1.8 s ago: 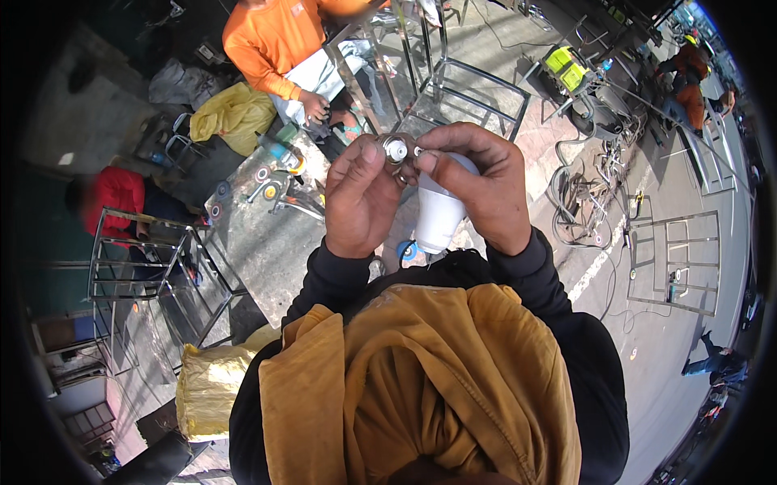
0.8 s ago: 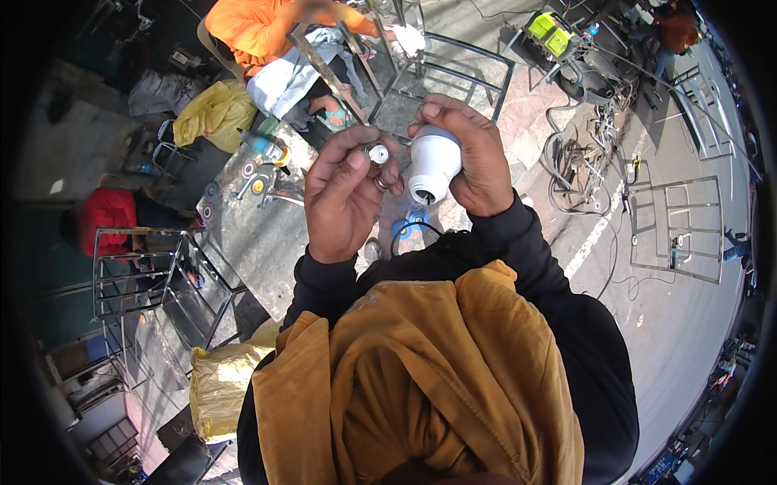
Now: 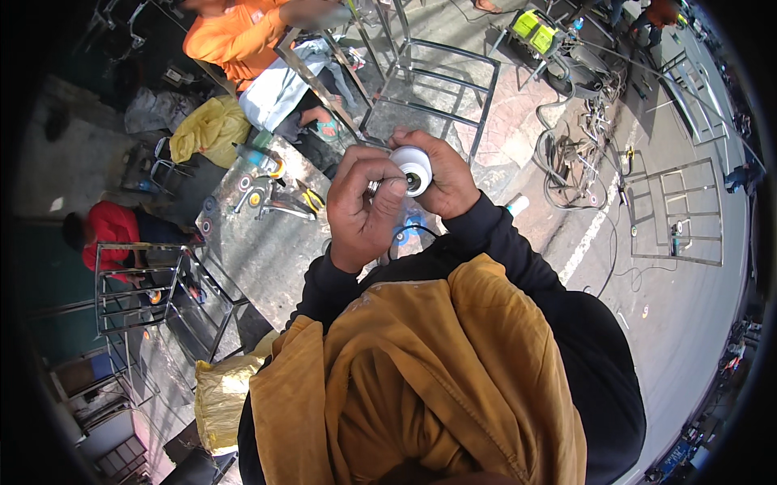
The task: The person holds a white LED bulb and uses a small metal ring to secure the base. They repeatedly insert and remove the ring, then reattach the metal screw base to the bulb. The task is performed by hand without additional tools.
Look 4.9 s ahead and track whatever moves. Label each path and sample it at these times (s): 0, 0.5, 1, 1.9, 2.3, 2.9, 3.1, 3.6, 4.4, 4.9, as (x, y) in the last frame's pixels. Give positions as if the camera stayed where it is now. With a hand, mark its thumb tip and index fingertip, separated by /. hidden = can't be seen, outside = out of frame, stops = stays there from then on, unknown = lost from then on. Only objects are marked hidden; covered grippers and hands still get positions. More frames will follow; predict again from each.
white LED bulb body: (410, 169) (404, 166) (412, 173) (345, 167) (366, 167) (403, 190) (414, 192) (427, 205) (436, 214) (439, 216)
metal screw base: hidden hidden hidden (317, 164) (335, 175) (360, 188) (350, 162) (369, 154) (380, 153) (388, 159)
left hand: (406, 183)/(400, 174) (401, 196)/(395, 184) (426, 198)/(410, 151) (349, 183)/(336, 153) (377, 181)/(358, 158) (373, 196)/(361, 170) (353, 163)/(350, 150) (367, 161)/(369, 137) (359, 156)/(378, 136) (365, 161)/(386, 142)
right hand: (403, 134)/(397, 134) (402, 127)/(395, 126) (408, 134)/(401, 131) (422, 318)/(412, 315) (449, 144)/(436, 147) (412, 134)/(404, 141) (419, 135)/(414, 140) (411, 153)/(400, 149) (415, 163)/(401, 153) (416, 165)/(404, 156)

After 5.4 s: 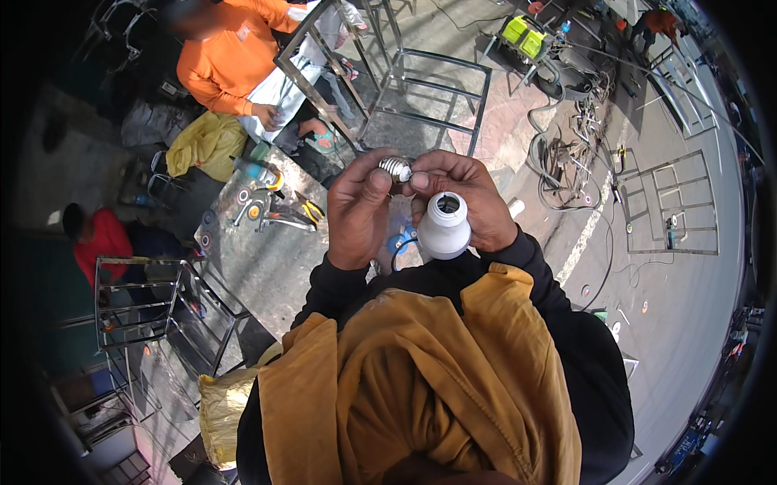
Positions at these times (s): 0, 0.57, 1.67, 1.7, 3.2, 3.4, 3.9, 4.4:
white LED bulb body: (444, 226) (457, 243) (474, 260) (474, 261) (470, 246) (465, 240) (454, 236) (453, 232)
metal screw base: (396, 169) (403, 178) (431, 195) (431, 196) (445, 194) (442, 190) (434, 190) (436, 188)
left hand: (377, 175)/(392, 150) (385, 189)/(398, 156) (412, 209)/(424, 170) (412, 209)/(424, 171) (436, 213)/(433, 169) (437, 204)/(432, 170) (428, 197)/(424, 176) (427, 186)/(426, 182)
right hand: (419, 175)/(410, 170) (424, 199)/(419, 190) (449, 221)/(453, 203) (448, 221)/(453, 202) (463, 216)/(470, 202) (460, 210)/(470, 194) (452, 206)/(457, 187) (448, 205)/(453, 187)

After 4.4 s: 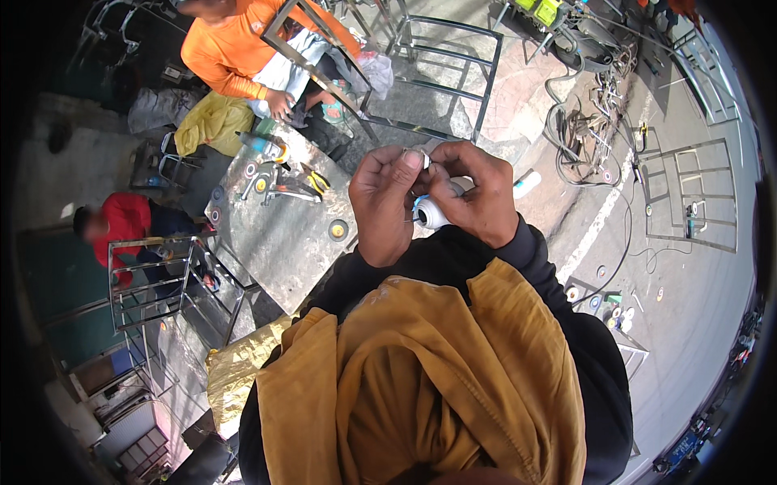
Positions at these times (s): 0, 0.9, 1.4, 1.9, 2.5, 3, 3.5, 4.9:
white LED bulb body: (438, 207) (459, 213) (473, 215) (466, 207) (463, 201) (468, 187) (425, 161) (358, 189)
metal screw base: (418, 159) (432, 159) (440, 147) (431, 144) (422, 143) (426, 131) (441, 109) (418, 143)
left hand: (406, 157)/(408, 153) (419, 164)/(423, 146) (452, 160)/(430, 141) (435, 156)/(418, 144) (426, 154)/(409, 140) (435, 162)/(403, 125) (440, 189)/(405, 134) (386, 190)/(345, 156)
right hand: (434, 178)/(438, 158) (448, 169)/(449, 161) (465, 148)/(442, 152) (452, 140)/(435, 148) (442, 138)/(426, 141) (450, 123)/(424, 130) (465, 111)/(431, 98) (436, 134)/(403, 122)

